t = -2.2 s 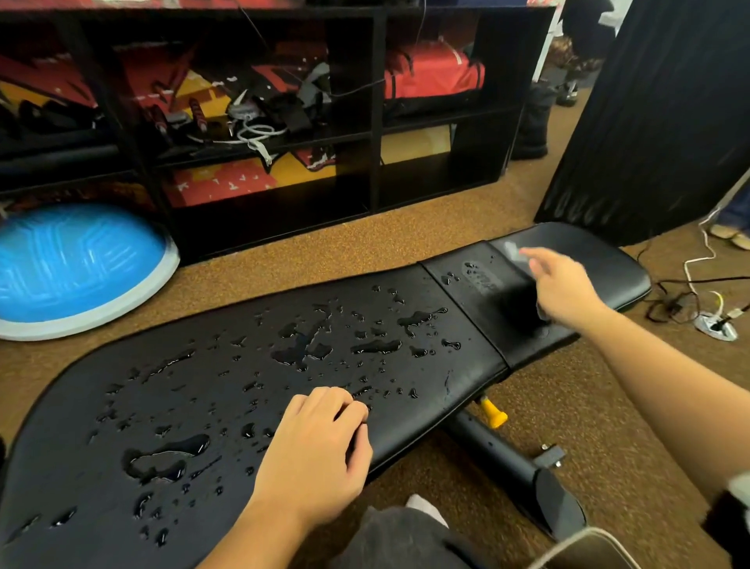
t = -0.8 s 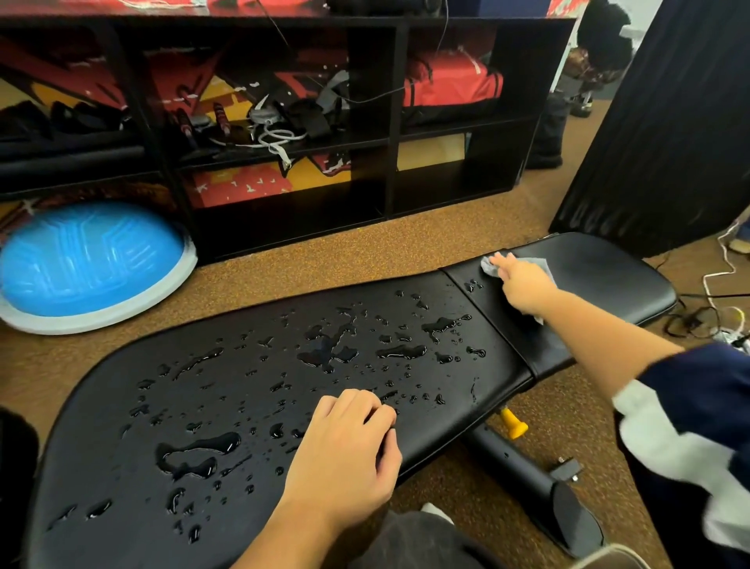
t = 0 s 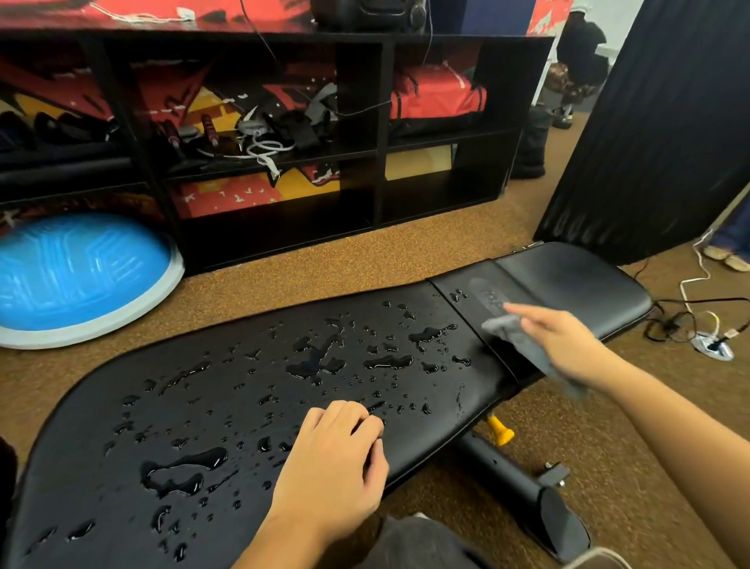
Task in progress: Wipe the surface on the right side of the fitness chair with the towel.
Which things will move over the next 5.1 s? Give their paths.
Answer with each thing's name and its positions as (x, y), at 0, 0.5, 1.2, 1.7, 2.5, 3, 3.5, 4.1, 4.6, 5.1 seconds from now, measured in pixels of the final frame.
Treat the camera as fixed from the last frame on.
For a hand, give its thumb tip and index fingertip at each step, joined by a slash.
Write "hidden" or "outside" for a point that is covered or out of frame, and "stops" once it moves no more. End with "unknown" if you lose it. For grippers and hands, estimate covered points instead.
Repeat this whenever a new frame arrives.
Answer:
gray towel: (527, 344) (505, 299) (486, 284) (491, 321) (533, 285) (519, 297) (489, 300) (474, 304) (483, 283) (465, 293)
right hand: (525, 321)/(502, 309) (509, 296)/(511, 274) (461, 291)/(455, 274) (479, 322)/(463, 307) (513, 286)/(512, 271) (517, 300)/(506, 278) (484, 315)/(469, 300) (467, 320)/(454, 301) (461, 288)/(457, 268) (453, 299)/(442, 279)

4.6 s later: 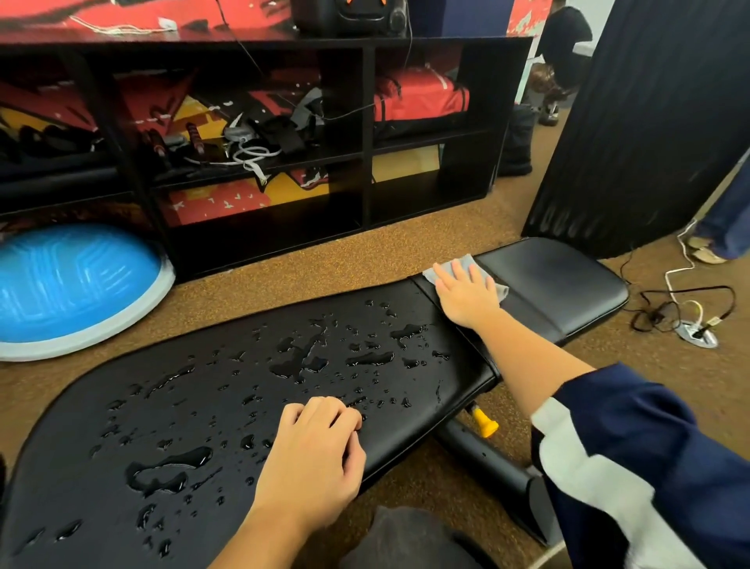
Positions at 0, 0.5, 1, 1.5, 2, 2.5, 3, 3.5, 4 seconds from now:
gray towel: (463, 279) (445, 290) (467, 299) (474, 336) (491, 339) (521, 316) (549, 286) (498, 336) (440, 301)
right hand: (442, 284)/(438, 265) (433, 296)/(423, 277) (456, 308)/(447, 286) (469, 352)/(454, 324) (481, 352)/(468, 326) (510, 325)/(505, 307) (542, 288)/(541, 283) (500, 354)/(478, 334) (435, 310)/(417, 290)

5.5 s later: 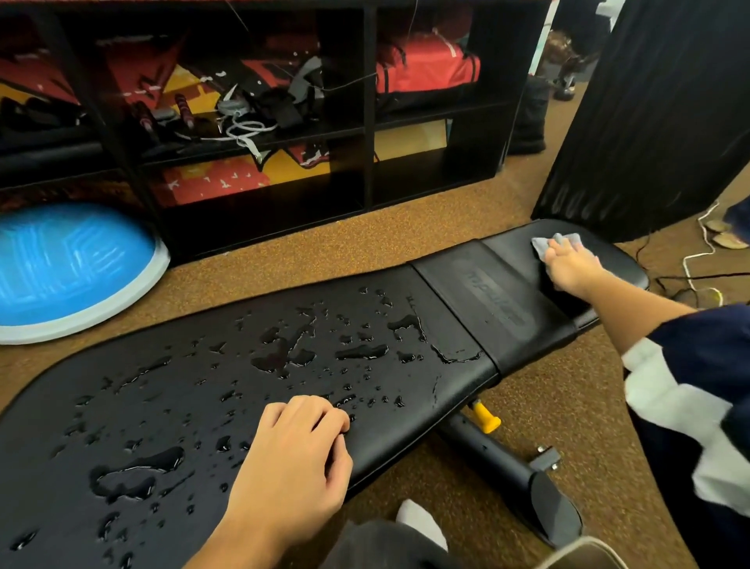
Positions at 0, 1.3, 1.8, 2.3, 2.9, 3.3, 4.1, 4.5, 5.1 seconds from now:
gray towel: (555, 248) (464, 365) (449, 374) (409, 399) (433, 345) (423, 342) (399, 270) (431, 358) (404, 287)
left hand: (338, 442)/(346, 437) (341, 446)/(343, 443) (275, 505)/(290, 491) (191, 514)/(214, 494) (225, 541)/(248, 526) (255, 510)/(277, 494) (289, 476)/(306, 466) (283, 486)/(302, 480) (309, 470)/(313, 463)
right hand: (555, 264)/(555, 249) (482, 405)/(447, 360) (452, 402)/(438, 360) (414, 416)/(391, 399) (444, 368)/(424, 346) (427, 356)/(415, 342) (417, 292)/(403, 273) (430, 364)/(414, 348) (407, 294)/(391, 283)

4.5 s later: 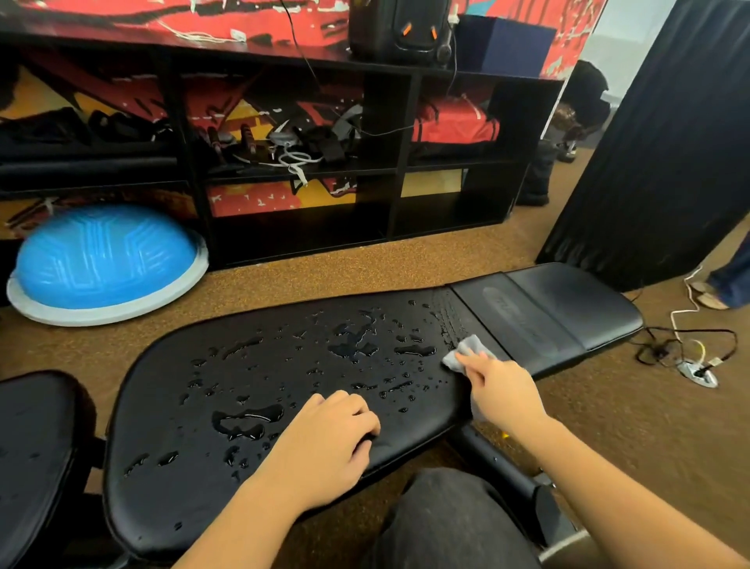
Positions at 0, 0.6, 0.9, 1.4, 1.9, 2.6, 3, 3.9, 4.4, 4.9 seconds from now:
gray towel: (471, 360) (447, 303) (441, 302) (445, 325) (435, 294) (466, 367) (451, 311) (470, 373) (471, 377) (434, 406)
left hand: (370, 437)/(380, 436) (389, 427)/(388, 425) (391, 429)/(387, 430) (395, 426)/(388, 425) (395, 424)/(385, 426) (392, 423)/(393, 427) (392, 421)/(391, 425) (371, 411)/(372, 419) (351, 427)/(354, 434) (323, 453)/(327, 458)
right hand: (471, 364)/(456, 352) (450, 309)/(435, 299) (427, 309)/(422, 291) (433, 333)/(426, 310) (419, 299)/(415, 283) (459, 384)/(449, 350) (435, 315)/(433, 298) (459, 391)/(451, 357) (464, 384)/(451, 357) (427, 415)/(414, 380)

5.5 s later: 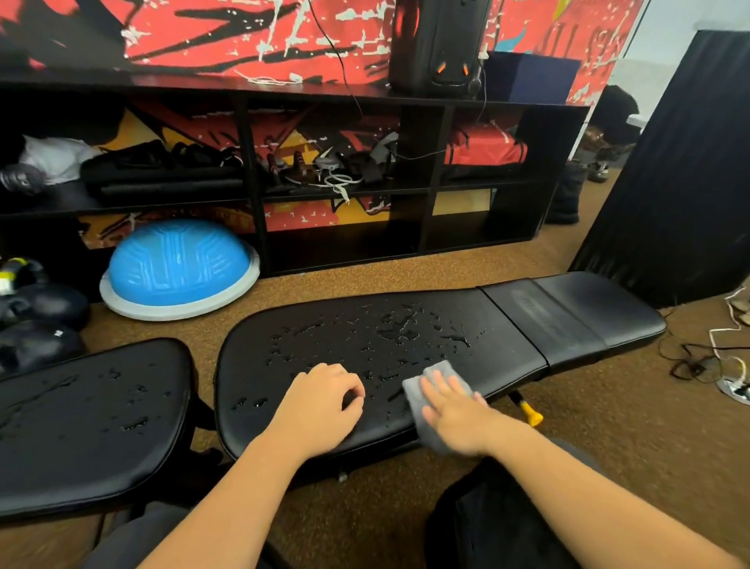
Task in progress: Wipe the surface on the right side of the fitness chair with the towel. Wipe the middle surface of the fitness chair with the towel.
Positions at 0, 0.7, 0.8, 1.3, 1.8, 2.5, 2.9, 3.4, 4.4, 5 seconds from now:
gray towel: (439, 402) (432, 401) (404, 411) (346, 433) (375, 423) (286, 433) (250, 404) (252, 403) (267, 409) (260, 382)
left hand: (363, 390)/(366, 397) (326, 385)/(330, 388) (324, 385)/(329, 388) (293, 369)/(298, 373) (367, 447)/(368, 440) (317, 470)/(267, 453) (272, 400)/(238, 375) (283, 395)/(250, 379) (299, 406)/(270, 386) (288, 366)/(271, 341)
right hand: (429, 406)/(425, 375) (402, 407)/(421, 372) (371, 423)/(386, 383) (333, 494)/(323, 446) (380, 406)/(364, 404) (336, 444)/(317, 436) (339, 433)/(322, 424) (353, 430)/(347, 418) (359, 430)/(352, 414) (356, 429)/(357, 414)

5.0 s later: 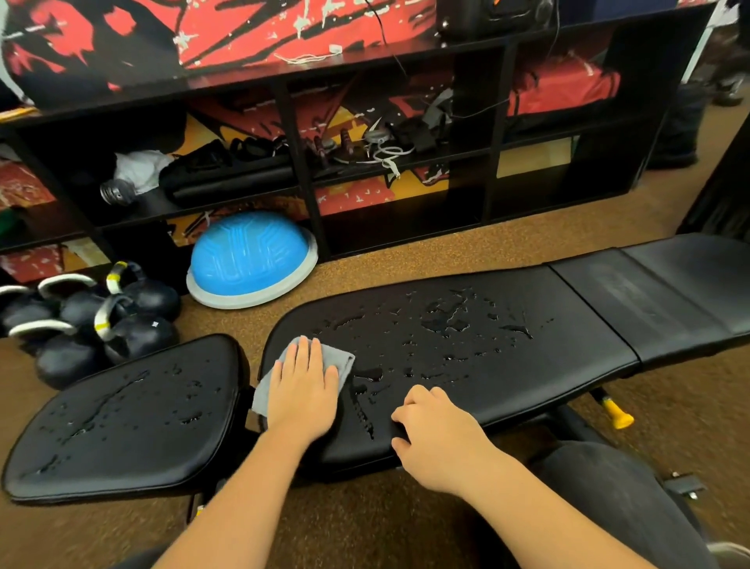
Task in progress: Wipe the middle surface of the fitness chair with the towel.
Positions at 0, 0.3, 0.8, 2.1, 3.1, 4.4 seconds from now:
gray towel: (301, 378) (300, 332) (302, 351) (311, 321) (309, 385) (306, 319)
left hand: (326, 362)/(311, 336) (322, 322)/(310, 301) (327, 339)/(312, 316) (333, 308)/(321, 290) (337, 376)/(322, 346) (328, 305)/(315, 291)
right hand: (392, 434)/(395, 416) (391, 422)/(398, 417) (388, 417)/(399, 416) (403, 429)/(404, 427) (400, 427)/(399, 412) (401, 429)/(403, 396)

